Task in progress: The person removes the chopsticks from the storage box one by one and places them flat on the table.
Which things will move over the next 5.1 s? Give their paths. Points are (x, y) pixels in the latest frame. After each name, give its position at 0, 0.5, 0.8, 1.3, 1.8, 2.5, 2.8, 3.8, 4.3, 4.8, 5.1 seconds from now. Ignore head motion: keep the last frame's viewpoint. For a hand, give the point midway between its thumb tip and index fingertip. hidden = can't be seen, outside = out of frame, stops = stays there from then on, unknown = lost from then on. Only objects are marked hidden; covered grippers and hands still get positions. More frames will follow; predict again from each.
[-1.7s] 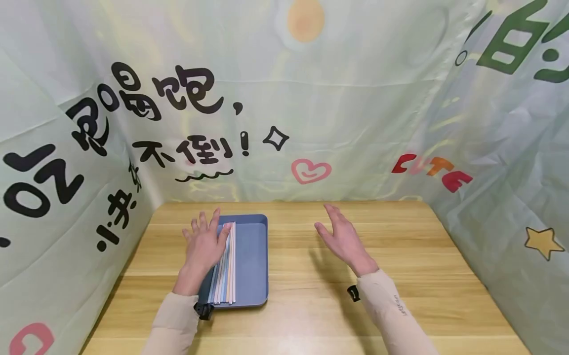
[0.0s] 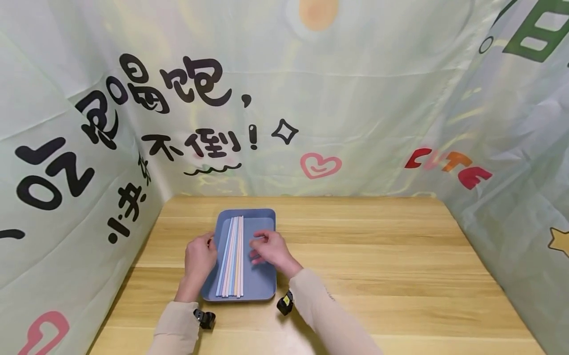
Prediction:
pale pink chopstick: (243, 255) (243, 255) (243, 255) (242, 255) (243, 256) (247, 257) (247, 257) (279, 237) (289, 245) (291, 250) (290, 251)
right hand: (255, 241) (249, 251) (246, 255) (246, 259) (246, 259) (248, 261) (248, 262) (282, 240) (294, 249) (295, 255) (295, 256)

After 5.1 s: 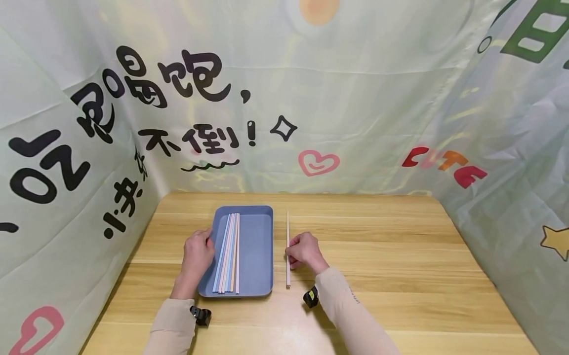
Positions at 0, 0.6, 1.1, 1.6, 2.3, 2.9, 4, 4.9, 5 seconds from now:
right hand: (293, 253) (293, 255) (288, 245) (273, 241) (257, 244) (246, 252) (241, 257) stops

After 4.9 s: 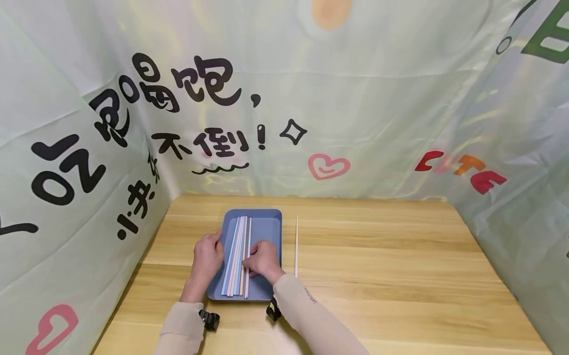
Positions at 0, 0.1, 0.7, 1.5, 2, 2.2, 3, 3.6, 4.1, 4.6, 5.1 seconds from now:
pale pink chopstick: (249, 256) (249, 256) (251, 257) (269, 245) (292, 245) (300, 247) (305, 252) stops
right hand: (251, 262) (251, 262) (252, 261) (272, 247) (295, 247) (303, 251) (310, 256) stops

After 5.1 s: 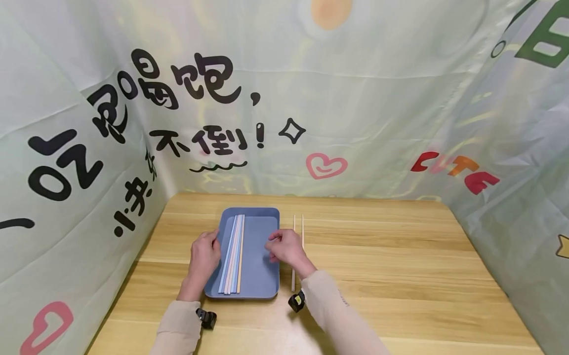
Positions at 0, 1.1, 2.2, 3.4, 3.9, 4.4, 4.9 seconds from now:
yellow chopstick: (241, 254) (241, 254) (241, 254) (246, 256) (250, 252) (268, 242) (287, 238)
right hand: (272, 245) (250, 263) (245, 265) (248, 268) (253, 263) (271, 250) (291, 246)

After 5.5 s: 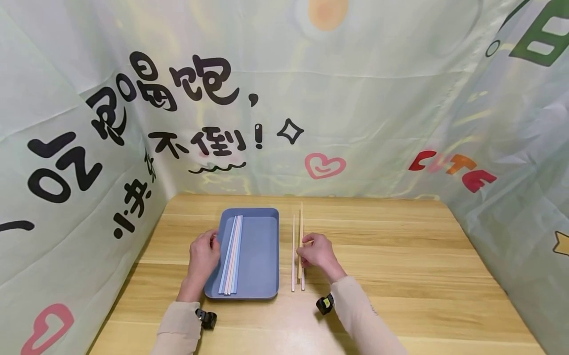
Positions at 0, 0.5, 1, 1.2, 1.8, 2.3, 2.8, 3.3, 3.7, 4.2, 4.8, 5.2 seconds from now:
yellow chopstick: (300, 244) (308, 247) stops
right hand: (304, 249) (313, 256) (316, 259) (316, 260) (313, 252) (290, 244) (276, 243) (261, 251) (252, 256) (245, 260) stops

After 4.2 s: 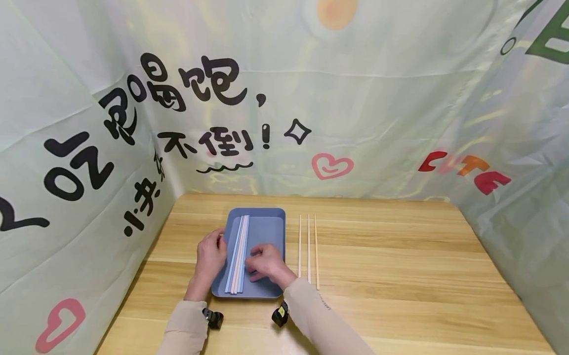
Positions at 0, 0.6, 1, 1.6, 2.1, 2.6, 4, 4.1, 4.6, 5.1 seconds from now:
blue chopstick: (244, 253) (245, 254) (244, 254) (247, 255) (249, 254) (251, 254) (304, 243) (309, 245) (321, 249) (327, 252)
right hand: (252, 260) (248, 261) (248, 262) (250, 263) (252, 263) (253, 265) (310, 251) (313, 253) (327, 258) (332, 262)

